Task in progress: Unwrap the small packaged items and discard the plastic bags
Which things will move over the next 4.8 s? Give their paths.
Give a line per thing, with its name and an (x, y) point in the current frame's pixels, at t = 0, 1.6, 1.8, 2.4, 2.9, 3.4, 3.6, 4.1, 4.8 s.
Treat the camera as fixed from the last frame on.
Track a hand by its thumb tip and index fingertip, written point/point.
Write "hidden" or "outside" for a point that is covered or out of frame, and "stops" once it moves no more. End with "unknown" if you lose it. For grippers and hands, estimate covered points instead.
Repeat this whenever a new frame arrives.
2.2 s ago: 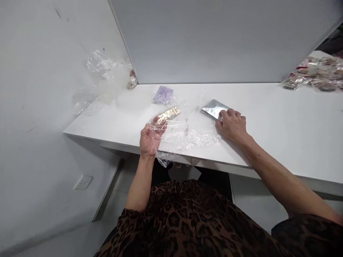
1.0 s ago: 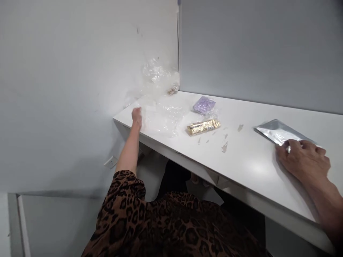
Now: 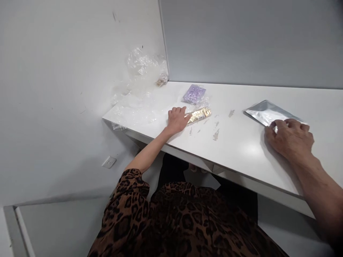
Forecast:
gold foil sachets: (196, 116) (224, 116) (225, 123) (240, 134) (232, 122) (221, 119) (226, 117) (233, 120) (244, 117)
clear plastic wrap of gold sachets: (197, 114) (216, 111) (219, 116) (236, 129) (224, 123) (215, 124) (218, 124) (222, 118) (222, 119)
left hand: (188, 113)/(185, 109) (202, 107)/(208, 106) (206, 110)/(211, 110) (244, 131)/(241, 134) (228, 123)/(226, 124) (216, 117)/(213, 122) (220, 114)/(218, 119) (214, 109)/(214, 115) (222, 141)/(224, 133)
right hand: (269, 125)/(272, 126) (229, 114)/(227, 110) (227, 121)/(237, 100) (262, 98)/(256, 113) (233, 127)/(240, 123) (230, 160)/(226, 160) (228, 133)/(234, 123) (239, 122)/(238, 119) (244, 120)/(249, 119)

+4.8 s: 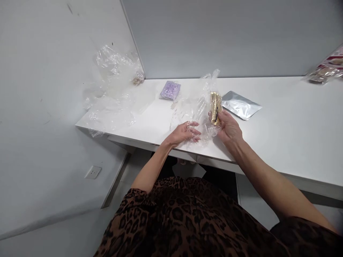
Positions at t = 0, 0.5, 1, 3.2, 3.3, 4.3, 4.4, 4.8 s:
gold foil sachets: (215, 109) (201, 115) (200, 116) (212, 117) (209, 120) (214, 122) (220, 119) (248, 110)
clear plastic wrap of gold sachets: (197, 113) (196, 124) (193, 123) (199, 121) (197, 125) (194, 127) (193, 126) (193, 121)
left hand: (198, 134)/(199, 126) (198, 111)/(198, 111) (194, 113)/(194, 116) (193, 111)/(194, 112) (199, 117)/(201, 116) (191, 108)/(200, 114) (188, 108)/(196, 114) (178, 106)/(185, 110)
right hand: (214, 112)/(218, 110) (206, 118)/(206, 114) (204, 117)/(209, 111) (212, 111)/(208, 114) (209, 113)/(208, 117) (204, 121)/(206, 119) unknown

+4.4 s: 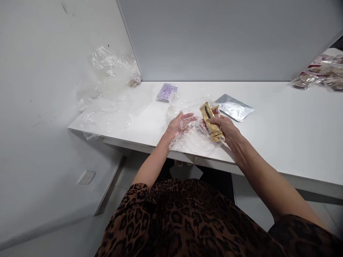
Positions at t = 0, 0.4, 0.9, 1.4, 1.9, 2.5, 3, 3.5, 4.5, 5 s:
gold foil sachets: (217, 121) (242, 111) (246, 112) stops
clear plastic wrap of gold sachets: (191, 127) (189, 122) (193, 125) (191, 133) (159, 123) (119, 110) (119, 108) (113, 109) stops
purple sachets: (167, 93) (167, 93) (167, 93) (167, 93) (167, 93) (167, 93) (167, 93) (170, 92) (199, 98) (201, 101)
clear plastic wrap of purple sachets: (167, 93) (167, 93) (167, 93) (167, 93) (167, 93) (167, 93) (167, 93) (170, 92) (204, 101) (212, 98)
left hand: (185, 109)/(193, 115) (175, 107)/(182, 111) (182, 107)/(190, 113) (183, 108)/(194, 114) (148, 99)/(149, 106) (92, 108)/(82, 113) (128, 111)/(122, 109) (175, 98)/(162, 89) (205, 107)/(188, 100) (195, 101)/(206, 103)

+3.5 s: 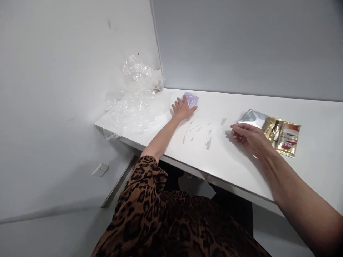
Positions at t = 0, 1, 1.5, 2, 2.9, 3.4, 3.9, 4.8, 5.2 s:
purple sachets: (191, 101) (224, 112) (226, 116) (229, 115) (241, 115) (241, 112) (225, 115) (216, 116) (213, 117)
clear plastic wrap of purple sachets: (191, 101) (230, 116) (240, 114) (237, 104) (262, 112) (259, 116) (251, 123) (233, 133) (230, 135)
left hand: (196, 108)/(183, 97) (230, 123)/(210, 111) (219, 115)/(231, 118) (218, 116)/(232, 119) (230, 123)/(224, 113) (204, 109)/(216, 111) (212, 116)/(214, 111) unknown
right hand: (230, 129)/(233, 128) (239, 123)/(245, 124) (275, 115)/(289, 114) (269, 112)/(255, 116) (265, 115)/(262, 114) (272, 114)/(268, 115) (245, 127)/(244, 123) (230, 114)/(237, 117) (256, 102)/(250, 111)

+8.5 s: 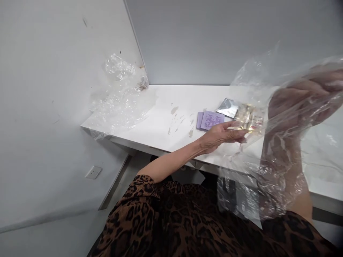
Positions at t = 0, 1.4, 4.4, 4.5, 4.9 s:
clear plastic wrap of purple sachets: (268, 136) (119, 112) (93, 117) stops
small plastic-wrapped silvery packets: hidden hidden (166, 97) (168, 98) (173, 105)
left hand: (248, 128)/(247, 122) (89, 113)/(75, 109) (167, 104)/(163, 94) (169, 105)/(165, 94) (144, 85)/(139, 81)
right hand: (255, 77)/(254, 93) (214, 109)/(219, 109) (200, 121)/(203, 126) (200, 121)/(203, 126) (200, 121)/(202, 129)

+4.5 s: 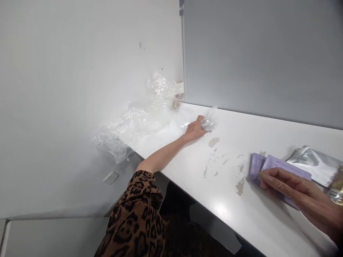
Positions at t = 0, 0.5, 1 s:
small plastic-wrapped silvery packets: (207, 123) (214, 132) (214, 132)
left hand: (208, 132)/(203, 117) (181, 103)/(176, 98) (182, 110)/(182, 107)

